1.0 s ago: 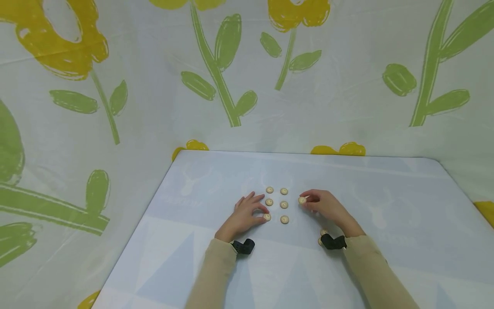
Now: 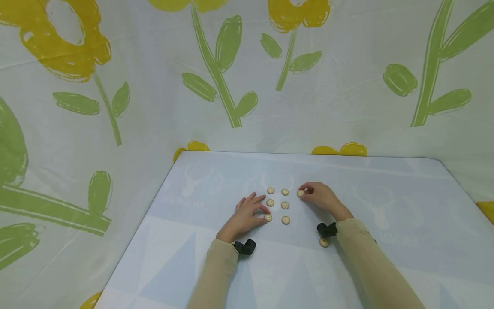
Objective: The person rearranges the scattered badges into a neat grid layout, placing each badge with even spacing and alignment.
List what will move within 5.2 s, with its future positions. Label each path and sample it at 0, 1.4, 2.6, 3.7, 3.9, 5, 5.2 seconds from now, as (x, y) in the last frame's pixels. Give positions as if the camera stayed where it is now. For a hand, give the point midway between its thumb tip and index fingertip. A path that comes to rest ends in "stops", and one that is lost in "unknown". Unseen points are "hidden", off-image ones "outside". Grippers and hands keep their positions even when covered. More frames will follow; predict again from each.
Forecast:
right hand: (300, 194) (301, 192) (312, 209) (320, 222) (322, 226) (328, 239) (328, 239)

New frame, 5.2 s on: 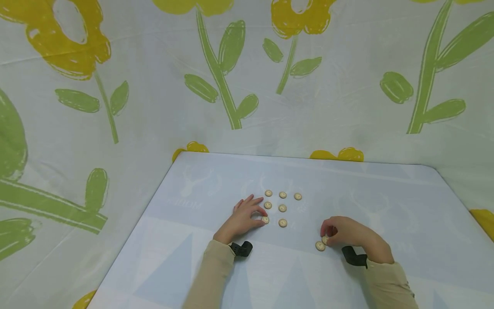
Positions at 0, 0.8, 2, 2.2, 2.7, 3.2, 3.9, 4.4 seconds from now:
round cream badge: (326, 240) (325, 239) (322, 230) (319, 227) (314, 221) (306, 215) (301, 210) (299, 209)
right hand: (325, 242) (324, 241) (320, 232) (318, 229) (313, 223) (305, 217) (300, 213) (298, 211)

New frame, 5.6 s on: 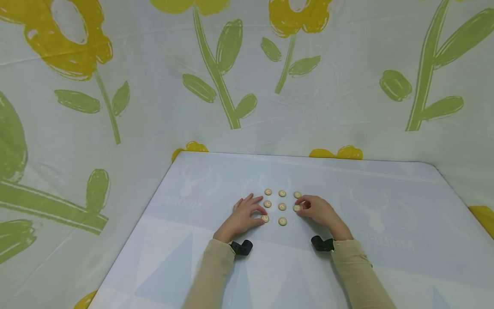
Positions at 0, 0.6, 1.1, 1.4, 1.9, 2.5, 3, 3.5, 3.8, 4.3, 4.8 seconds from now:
right hand: (296, 210) (296, 209) (298, 206) (298, 205) (304, 207) (310, 216) (313, 224) (313, 229) (313, 233) (313, 241) (317, 246)

